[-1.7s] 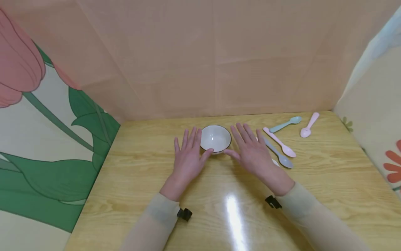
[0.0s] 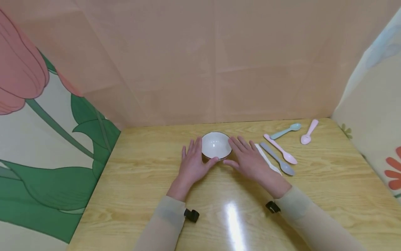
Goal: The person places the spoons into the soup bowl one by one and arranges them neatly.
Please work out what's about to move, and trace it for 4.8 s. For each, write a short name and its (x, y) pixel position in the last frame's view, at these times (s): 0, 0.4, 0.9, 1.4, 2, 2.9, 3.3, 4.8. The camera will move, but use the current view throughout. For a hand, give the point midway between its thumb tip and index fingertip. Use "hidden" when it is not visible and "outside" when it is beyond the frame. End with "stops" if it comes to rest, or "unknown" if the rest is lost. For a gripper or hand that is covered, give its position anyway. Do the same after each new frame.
white plastic spoon: (268, 160) (268, 160) (268, 160) (268, 160) (268, 160) (264, 160) (265, 158) (237, 134)
right hand: (234, 151) (238, 150) (261, 143) (267, 145) (270, 149) (270, 154) (269, 152) (244, 122)

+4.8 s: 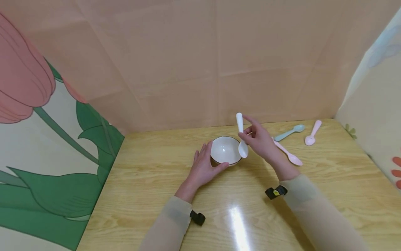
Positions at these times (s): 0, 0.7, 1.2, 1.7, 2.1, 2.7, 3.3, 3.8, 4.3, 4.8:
white plastic spoon: (241, 135) (228, 138) (223, 141) (222, 143) stops
right hand: (248, 124) (233, 128) (228, 131) (226, 133) (225, 136) (225, 137) (237, 134) (254, 135) (270, 139) (278, 142)

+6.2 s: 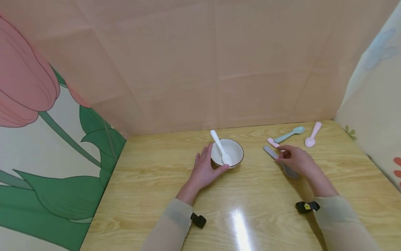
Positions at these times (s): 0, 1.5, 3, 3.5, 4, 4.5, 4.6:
gray-blue plastic spoon: (280, 162) (270, 152) (240, 138) (231, 140) (226, 143) stops
right hand: (284, 155) (273, 146) (246, 130) (237, 132) (232, 135) stops

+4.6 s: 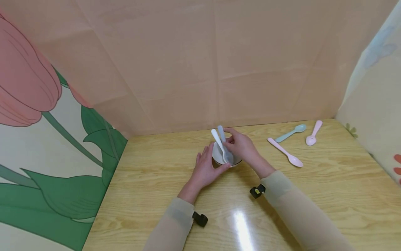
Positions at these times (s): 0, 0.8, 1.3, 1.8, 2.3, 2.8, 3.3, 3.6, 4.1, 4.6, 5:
right hand: (231, 137) (231, 138) (232, 139) (237, 136) (246, 136) (254, 134) (267, 133) (275, 131) (285, 132) (290, 136) (290, 140)

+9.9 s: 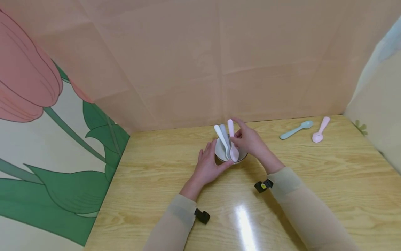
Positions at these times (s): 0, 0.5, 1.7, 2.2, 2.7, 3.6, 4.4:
right hand: (239, 128) (238, 129) (239, 133) (240, 132) (254, 130) (283, 125) (300, 122)

